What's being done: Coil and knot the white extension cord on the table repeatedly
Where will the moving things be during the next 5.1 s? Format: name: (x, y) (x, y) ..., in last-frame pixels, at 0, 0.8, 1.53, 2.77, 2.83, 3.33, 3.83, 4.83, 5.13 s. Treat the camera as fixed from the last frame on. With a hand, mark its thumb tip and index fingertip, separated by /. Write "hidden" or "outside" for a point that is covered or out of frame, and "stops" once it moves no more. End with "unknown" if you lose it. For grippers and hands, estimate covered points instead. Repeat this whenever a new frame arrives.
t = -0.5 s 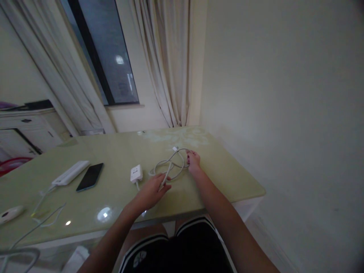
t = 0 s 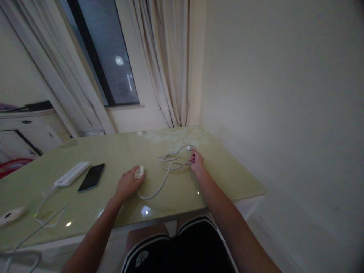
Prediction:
white extension cord: (168, 168) (172, 174) (170, 171) (171, 170) (170, 170) (168, 170) (171, 164) (164, 147) (168, 160)
left hand: (143, 174)/(138, 168) (177, 168)/(179, 159) (171, 165)/(171, 162) (177, 172)/(176, 162) stops
right hand: (190, 146)/(195, 153) (182, 149)/(180, 149) unknown

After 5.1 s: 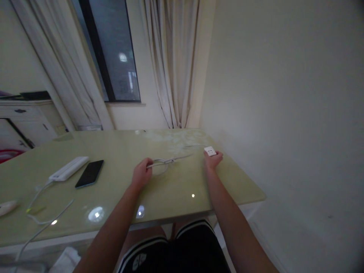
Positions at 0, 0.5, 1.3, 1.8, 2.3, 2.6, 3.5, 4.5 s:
white extension cord: (168, 161) (175, 168) (170, 165) (170, 164) (167, 166) (165, 166) (166, 166) (158, 155)
left hand: (150, 167)/(153, 164) (163, 179)/(160, 166) (149, 166)/(146, 154) (149, 168)/(147, 154) (147, 162)/(143, 154) (145, 162)/(146, 156) unknown
right hand: (206, 151)/(216, 151) (190, 152)/(191, 151) (172, 166)/(172, 163) (177, 161)/(177, 157) (170, 173)/(171, 164) (172, 174)/(171, 173) (175, 164)/(176, 167) (145, 172)/(145, 169)

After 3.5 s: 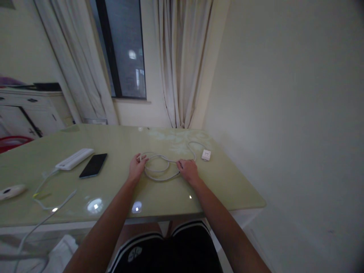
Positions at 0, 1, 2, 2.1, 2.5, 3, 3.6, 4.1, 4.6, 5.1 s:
white extension cord: (167, 165) (160, 153) (161, 160) (161, 160) (155, 166) (156, 169) (176, 158) (179, 157) (182, 158) (182, 167)
right hand: (176, 163)/(177, 166) (146, 168)/(147, 166) (169, 162)/(168, 158) (169, 162)/(169, 158) (166, 161)/(169, 160) (155, 161)/(153, 160) (215, 127)/(216, 130) (242, 128)/(238, 132) (258, 131)/(260, 137) (244, 130)/(244, 135)

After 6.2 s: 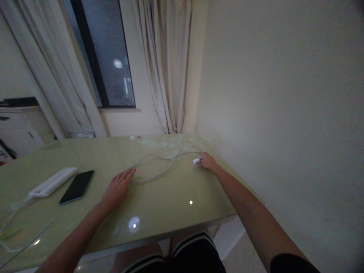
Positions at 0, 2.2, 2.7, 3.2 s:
white extension cord: (171, 160) hidden hidden (184, 171)

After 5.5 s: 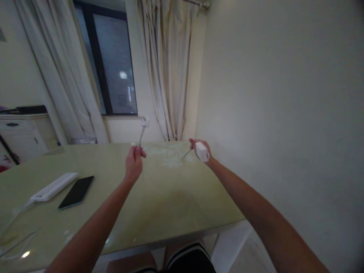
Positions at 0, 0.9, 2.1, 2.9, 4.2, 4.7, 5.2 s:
white extension cord: (185, 155) (161, 164) (159, 165) (157, 167) (170, 173) (166, 132) (161, 157)
left hand: (140, 147)/(143, 151) (161, 175)/(162, 186) (160, 177)/(161, 169) (146, 169)/(149, 163) unknown
right hand: (189, 137)/(191, 148) (161, 178)/(162, 187) (163, 177)/(162, 176) (159, 179)/(163, 178) (263, 153)/(260, 159) (221, 116)/(218, 119) (163, 176)/(165, 181)

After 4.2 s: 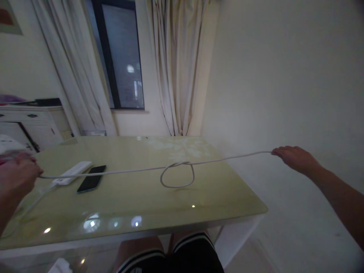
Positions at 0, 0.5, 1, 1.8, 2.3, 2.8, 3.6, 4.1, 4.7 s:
white extension cord: (176, 167) (175, 126) (169, 151) (169, 161) (166, 160) (169, 160) (174, 161) (174, 159) (177, 156)
right hand: (274, 151)/(271, 157) (231, 111)/(228, 114) (170, 169)/(172, 173) (177, 175)/(174, 176) (173, 176)/(173, 167) (169, 177)/(173, 175) (175, 172)/(172, 167) (173, 176)/(169, 171) (174, 172)/(174, 177)

